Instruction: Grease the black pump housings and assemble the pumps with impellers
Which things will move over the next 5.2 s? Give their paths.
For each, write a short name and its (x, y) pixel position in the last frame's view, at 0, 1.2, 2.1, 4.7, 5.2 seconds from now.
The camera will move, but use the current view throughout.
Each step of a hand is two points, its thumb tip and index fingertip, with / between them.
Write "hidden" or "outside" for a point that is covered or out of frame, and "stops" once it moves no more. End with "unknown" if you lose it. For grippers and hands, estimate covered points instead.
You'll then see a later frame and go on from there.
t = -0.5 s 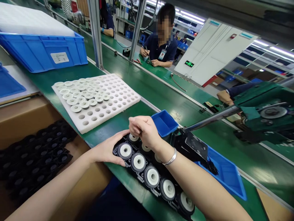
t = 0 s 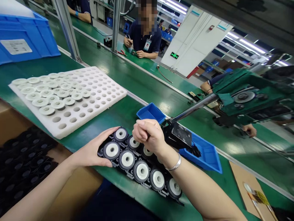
left hand: (113, 163)/(118, 128) (119, 146)/(123, 128) (101, 151)/(103, 135) unknown
right hand: (138, 120)/(147, 137) (155, 121)/(164, 137) (129, 132)/(141, 143) (216, 155)/(208, 170) (221, 160)/(224, 180)

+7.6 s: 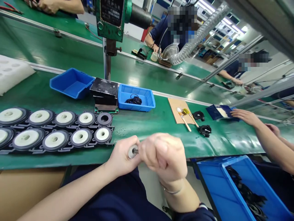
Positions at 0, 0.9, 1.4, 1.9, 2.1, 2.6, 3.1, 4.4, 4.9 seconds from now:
black-handled metal pin tool: (137, 151) (132, 144) (130, 140) (151, 135) (161, 133) (147, 143) (150, 140) hidden hidden
white impeller with dark magnet: (133, 152) hidden hidden (128, 147) (128, 138) (132, 134) (141, 136) hidden hidden
right hand: (154, 144)/(164, 167) (133, 139)/(152, 154) (142, 131)/(155, 151) unknown

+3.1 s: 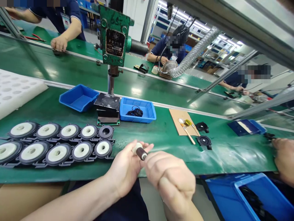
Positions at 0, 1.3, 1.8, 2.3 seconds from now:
black-handled metal pin tool: (147, 158) hidden hidden (168, 147)
white impeller with dark magnet: (140, 152) hidden hidden (112, 132)
right hand: (161, 182)/(169, 197) (153, 157)/(163, 179) (148, 151)/(157, 172) (201, 128)/(202, 150)

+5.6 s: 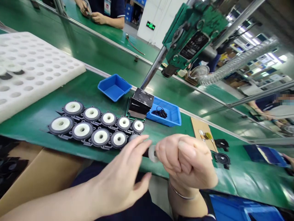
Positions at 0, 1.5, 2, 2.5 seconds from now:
black-handled metal pin tool: (156, 153) (187, 171) hidden hidden
white impeller with dark magnet: (152, 153) (159, 168) (157, 168) hidden
left hand: (146, 173)/(153, 143) (176, 173)/(168, 174) (173, 172)/(164, 175) unknown
right hand: (184, 146)/(191, 170) (203, 173)/(211, 191) (193, 157)/(198, 168) (183, 160)/(193, 176)

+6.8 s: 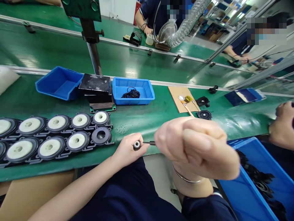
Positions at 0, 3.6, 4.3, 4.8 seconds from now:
black-handled metal pin tool: (153, 143) (34, 138) (173, 148) (165, 141)
white impeller with dark magnet: (137, 145) (102, 133) stops
white impeller with dark magnet: (77, 141) (56, 137) (141, 141) (145, 138)
right hand: (179, 133)/(197, 156) (17, 112)/(64, 142) (233, 137)/(229, 161) (189, 142)/(193, 158)

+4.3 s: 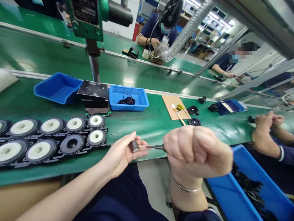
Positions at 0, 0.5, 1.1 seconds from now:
black-handled metal pin tool: (160, 147) (154, 143) hidden
white impeller with dark magnet: (134, 145) (139, 142) (141, 141)
left hand: (137, 134)/(141, 140) (137, 133)/(142, 139) (146, 143)/(148, 140)
right hand: (202, 136)/(203, 158) (174, 143)/(179, 159) (157, 128)/(162, 145)

